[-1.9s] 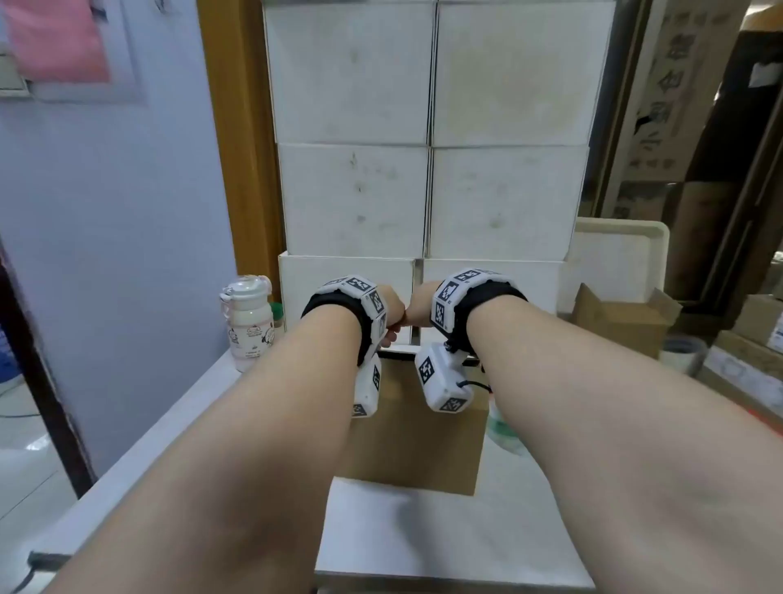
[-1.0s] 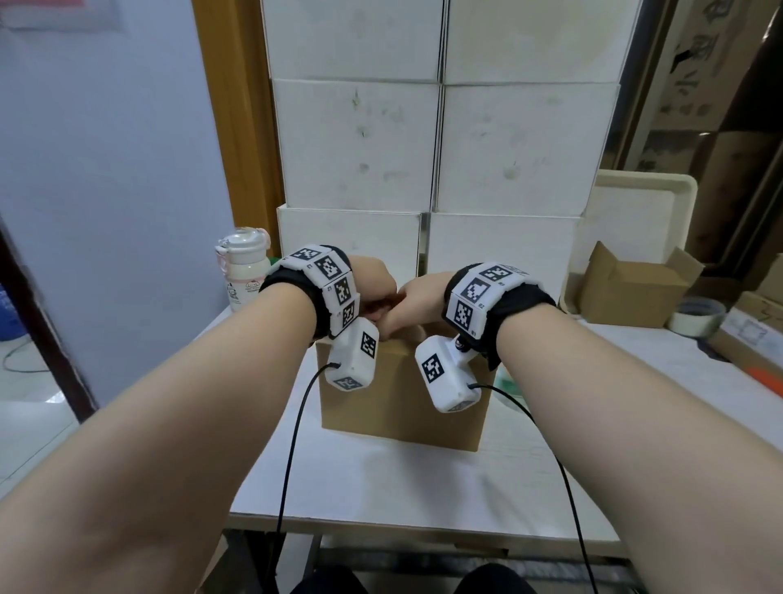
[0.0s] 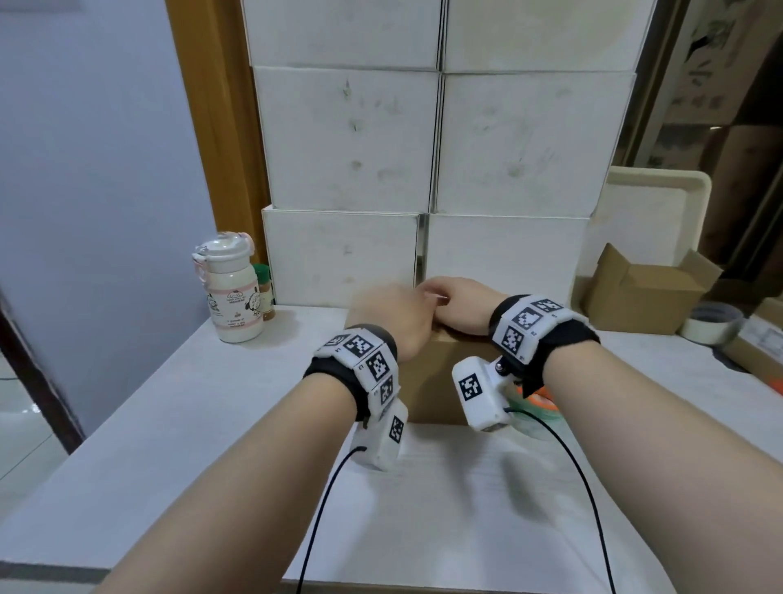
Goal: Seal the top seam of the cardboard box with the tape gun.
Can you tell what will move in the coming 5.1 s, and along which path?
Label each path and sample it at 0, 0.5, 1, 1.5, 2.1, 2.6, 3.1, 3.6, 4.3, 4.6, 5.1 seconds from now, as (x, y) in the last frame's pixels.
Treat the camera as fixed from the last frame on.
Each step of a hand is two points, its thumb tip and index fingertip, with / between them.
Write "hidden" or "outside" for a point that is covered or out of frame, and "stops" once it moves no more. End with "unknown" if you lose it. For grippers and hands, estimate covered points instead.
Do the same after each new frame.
blue and orange tape gun: (535, 399) (529, 375) (534, 380) (531, 261) (442, 257) (422, 263) (431, 264) (430, 263) (435, 264) stops
left hand: (428, 295)/(420, 293) (439, 300)/(423, 297) (439, 302)/(423, 295) (439, 303)/(424, 296) (375, 272)/(387, 272) (363, 266)/(374, 268) (375, 267)/(384, 275) (383, 289)/(385, 270) (376, 275)/(383, 272) (376, 261)/(379, 265) (372, 247)/(389, 278)
right hand: (430, 306)/(416, 291) (531, 337)/(529, 334) (543, 398)/(566, 394) (560, 261)/(542, 248) (477, 254)/(442, 232) (448, 256)/(421, 250) (452, 258)/(425, 247) (453, 257)/(426, 246) (463, 256)/(430, 244) (462, 259)/(431, 243) (465, 261)/(437, 244)

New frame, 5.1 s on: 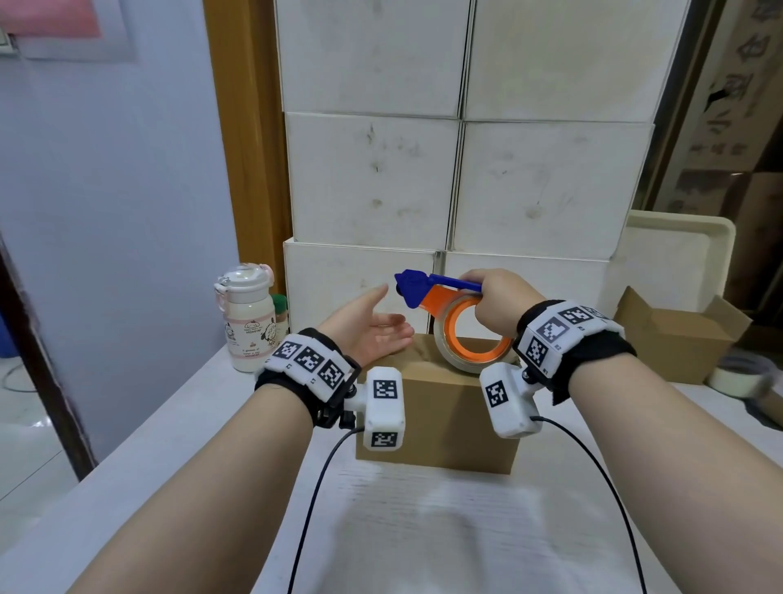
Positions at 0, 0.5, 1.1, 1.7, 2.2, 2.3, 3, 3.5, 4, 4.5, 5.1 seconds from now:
blue and orange tape gun: (458, 311) (448, 316) (447, 318) (447, 317) (446, 317) (447, 318) (451, 316) (457, 316) (487, 321) (482, 326) (480, 328)
left hand: (389, 286)/(405, 317) (388, 314)/(394, 309) (389, 309)/(391, 298) (385, 305)/(389, 298) (396, 313)/(398, 315) (395, 315)/(395, 314) (384, 316)/(389, 307) unknown
right hand: (482, 304)/(454, 284) (474, 302)/(444, 288) (473, 304)/(445, 291) (474, 305)/(445, 292) (472, 307)/(445, 292) (473, 306)/(446, 291) (483, 303)/(449, 291) (488, 301)/(452, 291) (515, 299)/(480, 301) (509, 302)/(469, 296) (500, 303)/(465, 297)

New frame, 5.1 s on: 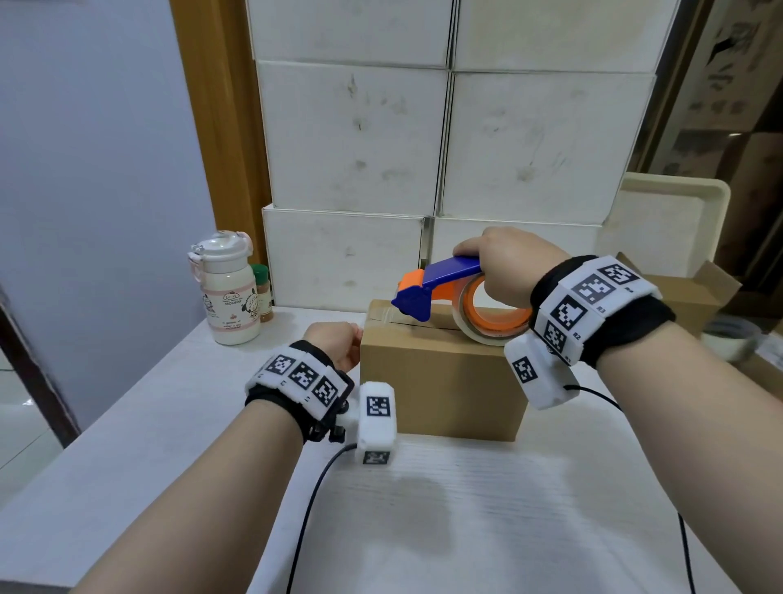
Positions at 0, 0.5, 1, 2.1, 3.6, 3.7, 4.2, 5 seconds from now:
closed brown cardboard box: (443, 371) (442, 371) (443, 373) (461, 379) (411, 371) (405, 372) (409, 376) (421, 380)
blue and orange tape gun: (469, 294) (465, 295) (464, 295) (486, 299) (443, 298) (438, 299) (466, 293) (543, 333)
left hand: (354, 341)/(361, 337) (353, 359)/(354, 363) (377, 300)/(385, 305) (389, 309)/(382, 329) (343, 301)/(346, 307) (340, 301)/(340, 306) (342, 301)/(335, 303) (351, 304)/(342, 295)
right hand: (490, 268)/(453, 262) (487, 270)/(450, 266) (485, 269)/(452, 268) (518, 272)/(473, 271) (466, 268)/(439, 271) (459, 266)/(433, 269) (504, 269)/(458, 268) (586, 325)/(536, 290)

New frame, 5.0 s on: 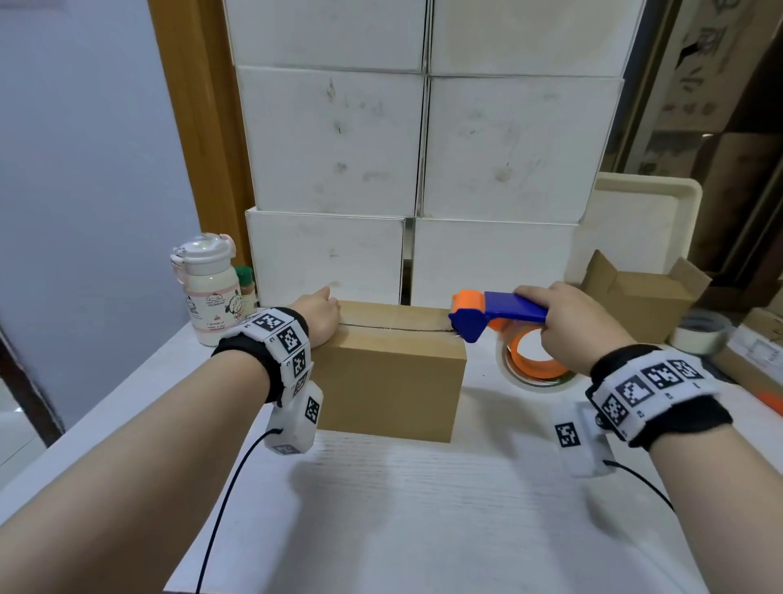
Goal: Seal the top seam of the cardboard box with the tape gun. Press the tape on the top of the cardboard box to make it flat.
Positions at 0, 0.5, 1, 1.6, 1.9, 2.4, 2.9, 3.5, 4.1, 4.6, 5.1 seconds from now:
blue and orange tape gun: (516, 328) (520, 330) (515, 340) (509, 349) (508, 349) (488, 353) (488, 350) (522, 371) (522, 370) (484, 349) (498, 385)
left hand: (330, 303)/(323, 295) (326, 300)/(323, 300) (342, 299)/(326, 288) (362, 305)/(326, 291) (383, 299)/(374, 284) (423, 317)/(417, 297) (421, 315)/(414, 298) (429, 313)/(410, 299) stops
right hand: (556, 319)/(510, 287) (559, 323)/(516, 286) (550, 340)/(513, 301) (548, 352)/(513, 312) (542, 351)/(509, 312) (519, 360)/(487, 322) (520, 355)/(494, 313) (557, 378)/(519, 335) (546, 366)/(517, 326) (504, 334)/(474, 301) (514, 362)/(488, 353)

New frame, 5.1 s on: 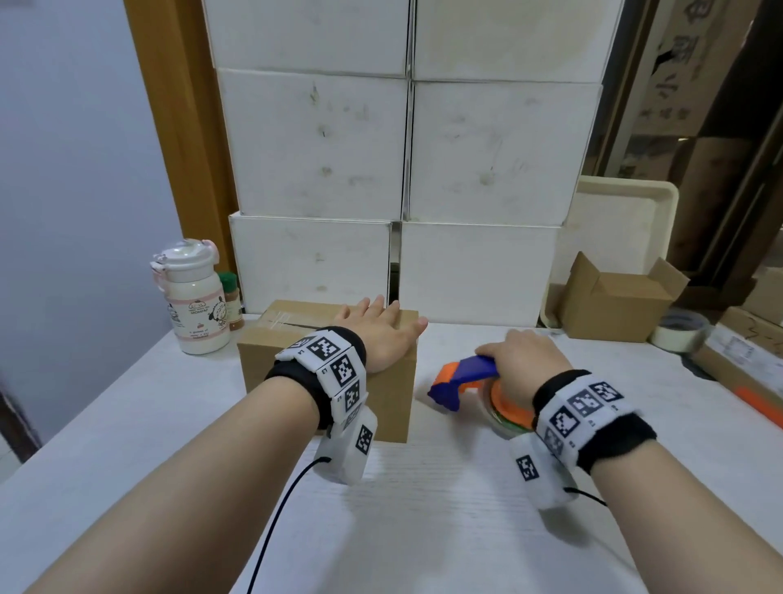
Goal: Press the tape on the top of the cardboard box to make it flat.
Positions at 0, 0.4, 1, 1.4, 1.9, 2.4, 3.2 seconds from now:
closed brown cardboard box: (371, 381) (373, 381) (387, 374) (383, 377) stops
blue and orange tape gun: (486, 388) (499, 382) (550, 388) stops
left hand: (421, 319)/(394, 301) (410, 317)/(393, 301) (408, 303)/(395, 289) (349, 303)/(330, 289) (370, 314)/(327, 308) (371, 320)/(322, 311) (377, 323)/(318, 308)
right hand: (501, 365)/(475, 356) (527, 383)/(529, 375) (491, 353)/(486, 328) (403, 298)/(440, 288) (386, 315)/(432, 307) (394, 316)/(428, 305) (376, 323)/(435, 293)

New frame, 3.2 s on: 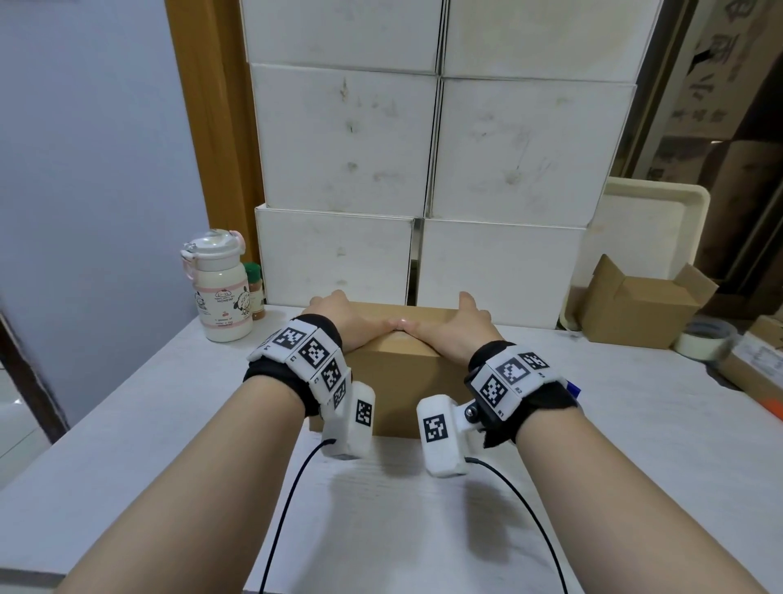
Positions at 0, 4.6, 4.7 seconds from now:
left hand: (399, 317)/(341, 301) (325, 311)/(315, 328) (318, 322)/(299, 307)

